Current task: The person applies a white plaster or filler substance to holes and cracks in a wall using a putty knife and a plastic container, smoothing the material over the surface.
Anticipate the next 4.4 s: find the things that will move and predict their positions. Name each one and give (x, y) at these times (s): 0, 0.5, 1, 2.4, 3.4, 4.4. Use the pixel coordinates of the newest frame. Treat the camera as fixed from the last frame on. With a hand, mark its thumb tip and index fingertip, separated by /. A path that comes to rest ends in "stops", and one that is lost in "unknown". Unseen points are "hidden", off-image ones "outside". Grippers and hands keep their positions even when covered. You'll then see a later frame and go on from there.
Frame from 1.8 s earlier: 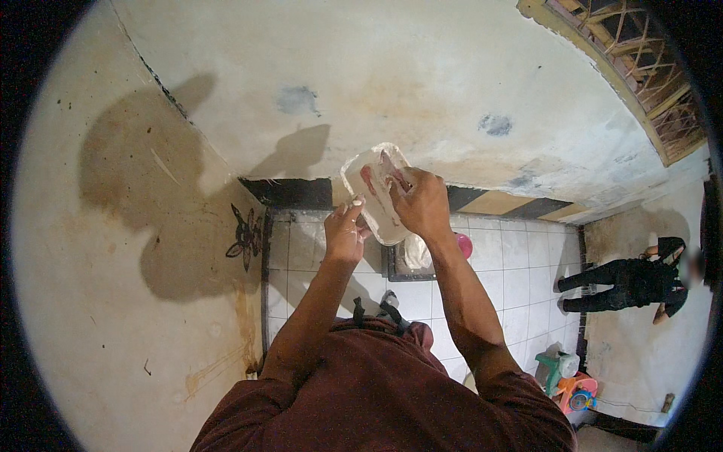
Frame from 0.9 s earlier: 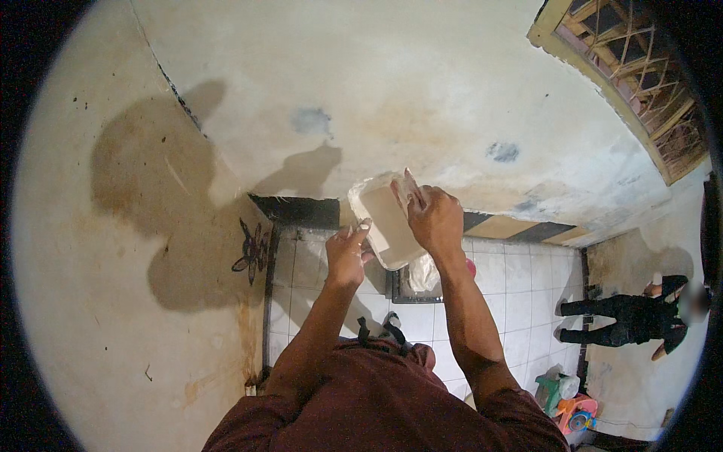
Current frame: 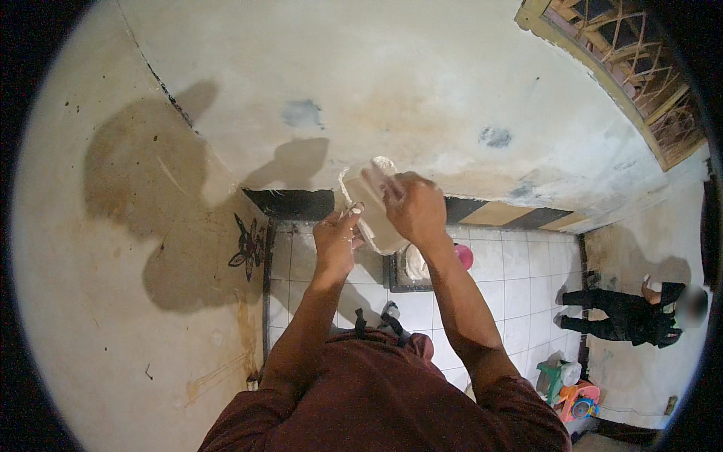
plaster-coated red putty scraper: (382, 184) (393, 180) (386, 185) (389, 194) (378, 198) (376, 197)
right hand: (387, 191)/(394, 191) (399, 184)/(406, 181) (391, 188)/(396, 184) (405, 180)/(415, 189) (395, 185)/(405, 187) (385, 193)/(393, 191)

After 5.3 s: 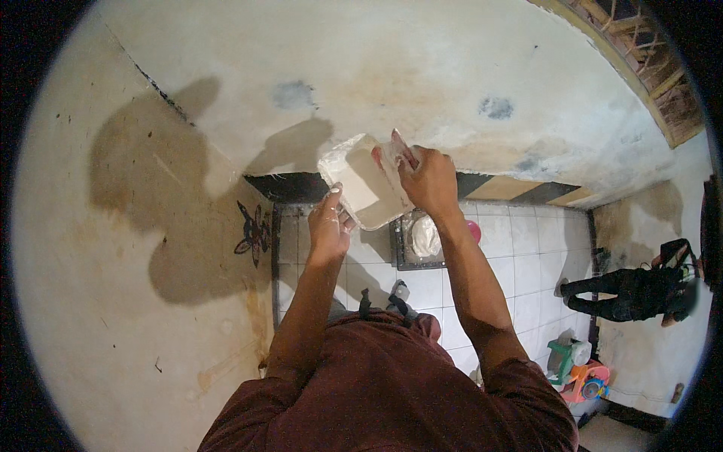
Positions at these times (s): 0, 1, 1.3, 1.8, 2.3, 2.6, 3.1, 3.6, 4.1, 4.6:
plaster-coated red putty scraper: (394, 159) (398, 163) (400, 170) (384, 177) (371, 182) (364, 179) (357, 176) (364, 178) (391, 156) (384, 160)
right hand: (402, 162)/(412, 164) (408, 165)/(414, 167) (410, 172)/(417, 177) (400, 178)/(405, 180) (384, 178)/(393, 179) (376, 177)/(385, 174) (370, 171)/(378, 167) (374, 174)/(384, 170) (399, 157)/(407, 156) (392, 154)/(402, 156)

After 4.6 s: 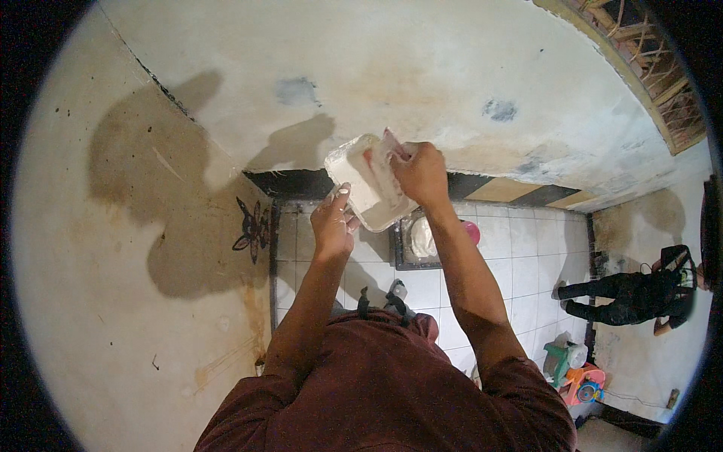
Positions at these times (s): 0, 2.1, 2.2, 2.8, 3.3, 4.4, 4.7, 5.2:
plaster-coated red putty scraper: (385, 160) (384, 153) (378, 156) (360, 181) (381, 148) (391, 163) stops
right hand: (393, 155)/(403, 157) (389, 159)/(395, 155) (388, 160)/(394, 156) (367, 181)/(370, 175) (384, 148)/(394, 148) (399, 152)/(407, 160) stops

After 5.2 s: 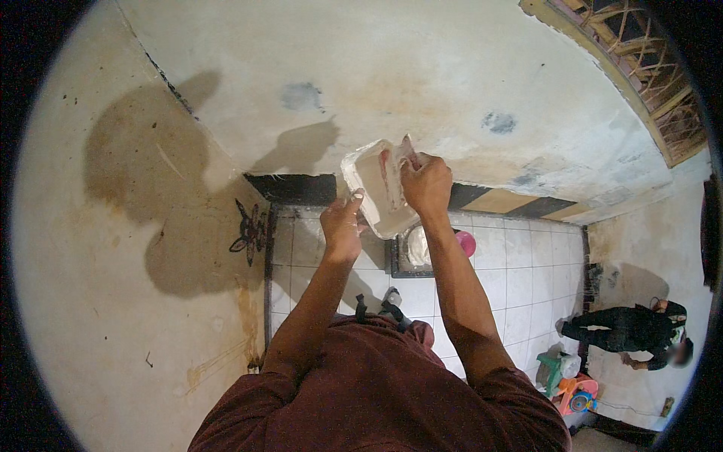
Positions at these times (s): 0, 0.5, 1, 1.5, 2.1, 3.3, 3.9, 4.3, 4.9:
rectangular plastic tub of white plaster: (380, 189) (376, 189) (374, 186) (376, 185) (377, 182) (370, 191) (369, 180) (349, 169) (295, 162)
plaster-coated red putty scraper: (399, 168) (399, 162) (394, 159) (395, 162) (368, 180) (376, 169) (378, 184) (358, 144) (290, 138)
left hand: (358, 194)/(358, 194) (356, 197)/(353, 193) (354, 192)/(356, 185) (355, 190)/(356, 186) (357, 193)/(356, 191) (353, 192)/(354, 187) (353, 190)/(353, 186) (325, 176)/(328, 172) (269, 167)/(272, 166)
right hand: (404, 162)/(412, 169) (403, 163)/(410, 166) (399, 162)/(407, 165) (400, 168)/(405, 167) (376, 191)/(378, 183) (383, 177)/(388, 172) (376, 184)/(383, 179) (364, 152)/(373, 152) (298, 146)/(312, 149)

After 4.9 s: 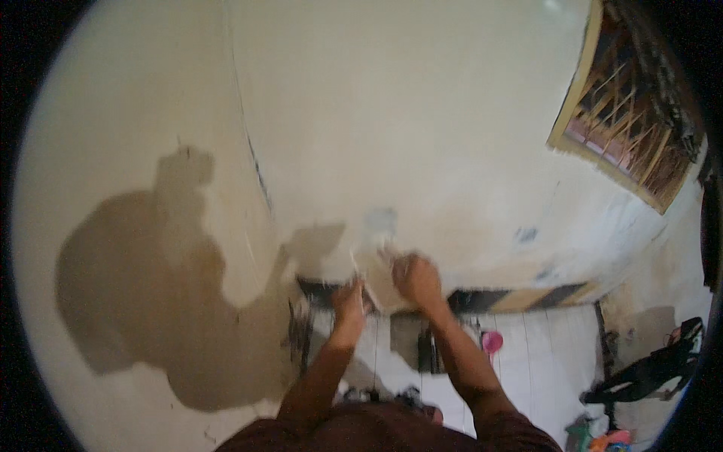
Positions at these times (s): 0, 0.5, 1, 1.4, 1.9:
rectangular plastic tub of white plaster: (381, 277) (384, 265) (401, 255) (406, 257) (403, 264)
plaster-coated red putty scraper: (389, 258) (390, 249) (406, 274) (418, 242) (408, 263)
left hand: (361, 278)/(357, 277) (372, 269)/(371, 268) (392, 266)/(391, 269) (396, 263)/(391, 264) (391, 271)/(388, 269)
right hand: (396, 265)/(405, 268) (396, 252)/(401, 253) (409, 262)/(414, 261) (423, 248)/(427, 246) (416, 262)/(420, 260)

